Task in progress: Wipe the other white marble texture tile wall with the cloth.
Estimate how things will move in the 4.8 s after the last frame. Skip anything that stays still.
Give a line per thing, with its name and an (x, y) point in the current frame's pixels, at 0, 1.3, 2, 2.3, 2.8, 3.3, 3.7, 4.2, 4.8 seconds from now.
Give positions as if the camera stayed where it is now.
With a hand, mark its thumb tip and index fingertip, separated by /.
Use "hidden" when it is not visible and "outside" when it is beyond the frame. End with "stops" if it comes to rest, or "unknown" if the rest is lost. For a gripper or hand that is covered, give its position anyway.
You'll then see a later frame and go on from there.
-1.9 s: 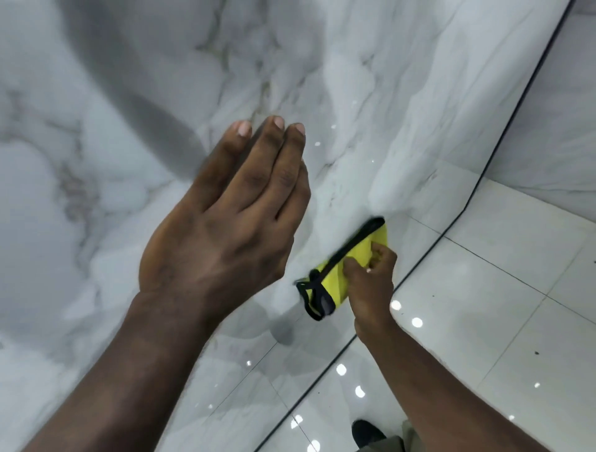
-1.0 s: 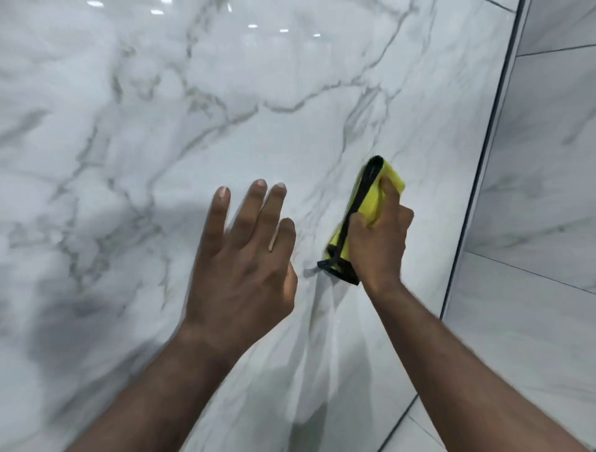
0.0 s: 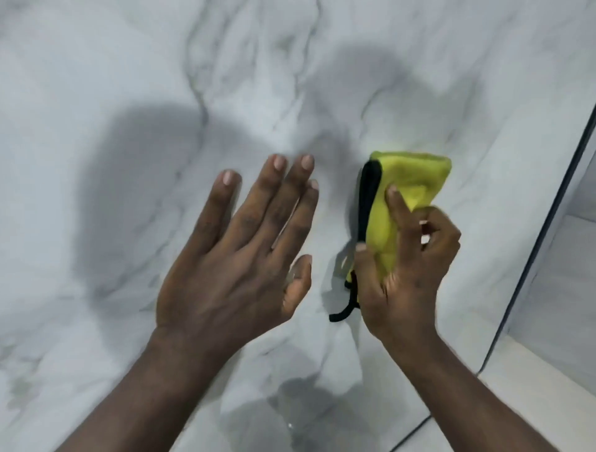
yellow cloth with black trim: (391, 216) (388, 358) (402, 342) (432, 256) (406, 174) (461, 230) (440, 303) (434, 332) (484, 212)
left hand: (296, 245)/(297, 170) (328, 320)/(350, 287) (335, 319)/(351, 288) (311, 276)/(313, 225) (291, 218)/(279, 166) (380, 202)/(383, 162) (406, 240)/(422, 210) (406, 236)/(421, 213) (422, 217)/(425, 177)
right hand: (374, 237)/(405, 188) (395, 354)/(417, 345) (408, 331)/(431, 315) (439, 240)/(471, 208) (411, 175)/(430, 107) (471, 215)/(502, 183) (451, 304)/(471, 287) (437, 337)/(454, 316) (494, 226)/(523, 181)

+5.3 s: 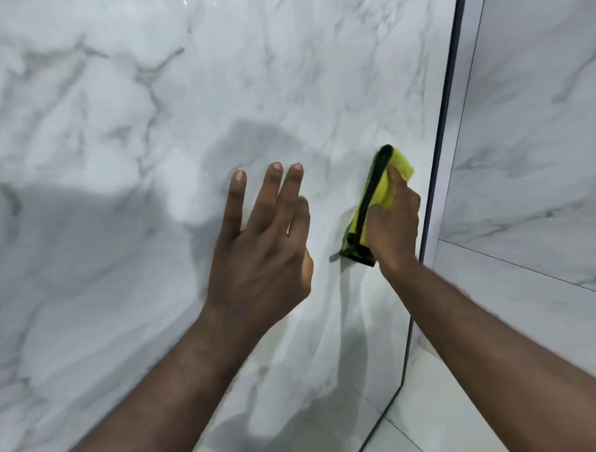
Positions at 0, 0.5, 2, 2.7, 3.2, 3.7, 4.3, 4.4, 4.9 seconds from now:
yellow cloth with black trim: (375, 205) (396, 180) (394, 276) (406, 172) (418, 175) (424, 199) (412, 290) (412, 286) (418, 270)
left hand: (290, 236)/(289, 197) (349, 192)/(346, 167) (368, 223)/(368, 206) (358, 187)/(361, 145) (365, 182)/(377, 141) (392, 187)/(401, 149) (396, 235)/(400, 217) (395, 237)/(401, 219) (410, 234)/(408, 220)
right hand: (381, 211)/(390, 160) (403, 187)/(418, 150) (394, 276)/(409, 256) (411, 177)/(420, 135) (427, 171)/(437, 136) (426, 197)/(441, 182) (415, 283)/(424, 278) (415, 281)/(424, 277) (417, 252)/(428, 249)

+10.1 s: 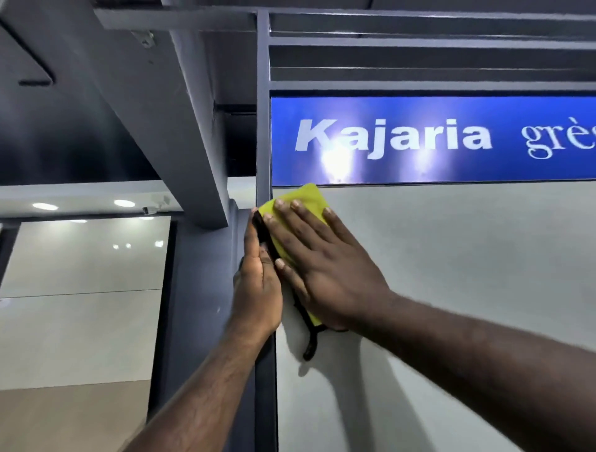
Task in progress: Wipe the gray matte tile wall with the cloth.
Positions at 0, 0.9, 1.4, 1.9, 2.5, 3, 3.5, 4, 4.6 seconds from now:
yellow cloth with black trim: (303, 250) (401, 232) (372, 250) (411, 223) (453, 234) (518, 224) (560, 232) outside (581, 249)
left hand: (264, 244)/(254, 211) (280, 243)/(251, 210) (279, 244)/(252, 211) (276, 243)/(249, 209) (338, 256)/(318, 206) (414, 249)/(389, 201) (455, 250)/(427, 202) (452, 251)/(425, 204) (486, 260)/(454, 211)
right hand: (288, 252)/(279, 208) (373, 214)/(387, 176) (360, 245)/(352, 202) (383, 208)/(393, 171) (436, 231)/(434, 189) (483, 235)/(478, 195) (541, 238)/(530, 197) (562, 208)/(565, 171) (576, 251)/(560, 210)

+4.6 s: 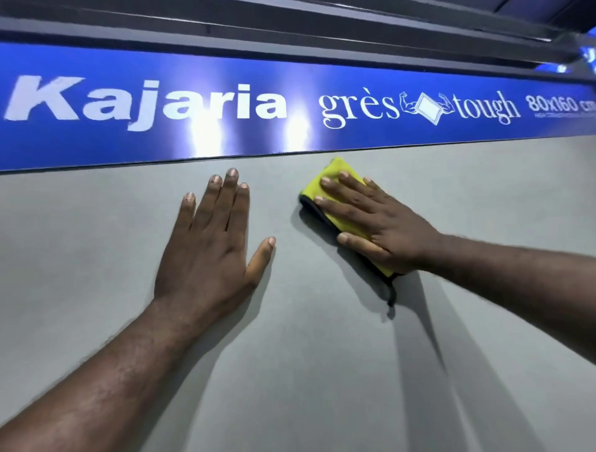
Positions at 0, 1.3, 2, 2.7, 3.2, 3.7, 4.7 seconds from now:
yellow cloth with black trim: (352, 216) (468, 169) (497, 184) (522, 181) (542, 162) (529, 176) (580, 179)
left hand: (264, 240)/(234, 188) (388, 209)/(356, 167) (396, 215)/(361, 172) (456, 203)/(427, 163) (490, 199)/(463, 163) (491, 201)/(467, 164) (524, 196)/(498, 162)
right hand: (348, 219)/(335, 179) (449, 163)/(450, 132) (479, 175)/(480, 149) (511, 185)/(502, 157) (525, 159)/(523, 134) (520, 181)/(511, 155) (568, 182)/(561, 156)

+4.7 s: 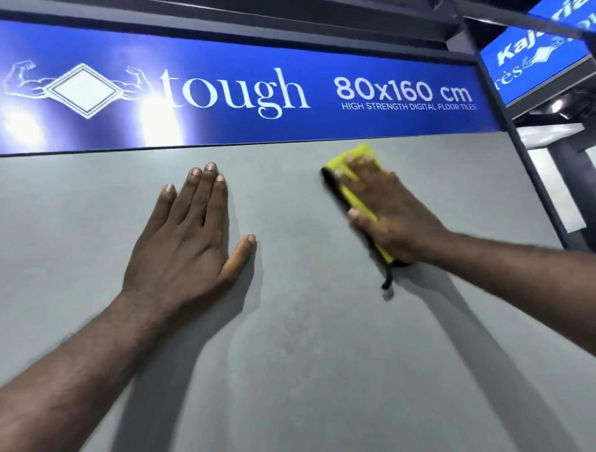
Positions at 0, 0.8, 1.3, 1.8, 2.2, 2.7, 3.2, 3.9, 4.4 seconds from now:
yellow cloth with black trim: (368, 203) (420, 185) (455, 182) (439, 185) (475, 184) (507, 183) (525, 163) (543, 215) (522, 197)
left hand: (245, 236)/(212, 179) (322, 222)/(291, 168) (321, 223)/(288, 170) (359, 215)/(321, 166) (408, 207)/(372, 162) (454, 206)/(421, 164) (451, 213)/(423, 170) (453, 217)/(423, 173) (438, 230)/(414, 184)
right hand: (351, 208)/(341, 167) (407, 186)/(399, 151) (420, 173)/(424, 142) (424, 189)/(412, 156) (462, 189)/(451, 158) (500, 178)/(491, 150) (512, 150)/(509, 128) (526, 200)/(526, 173) (503, 189)/(505, 161)

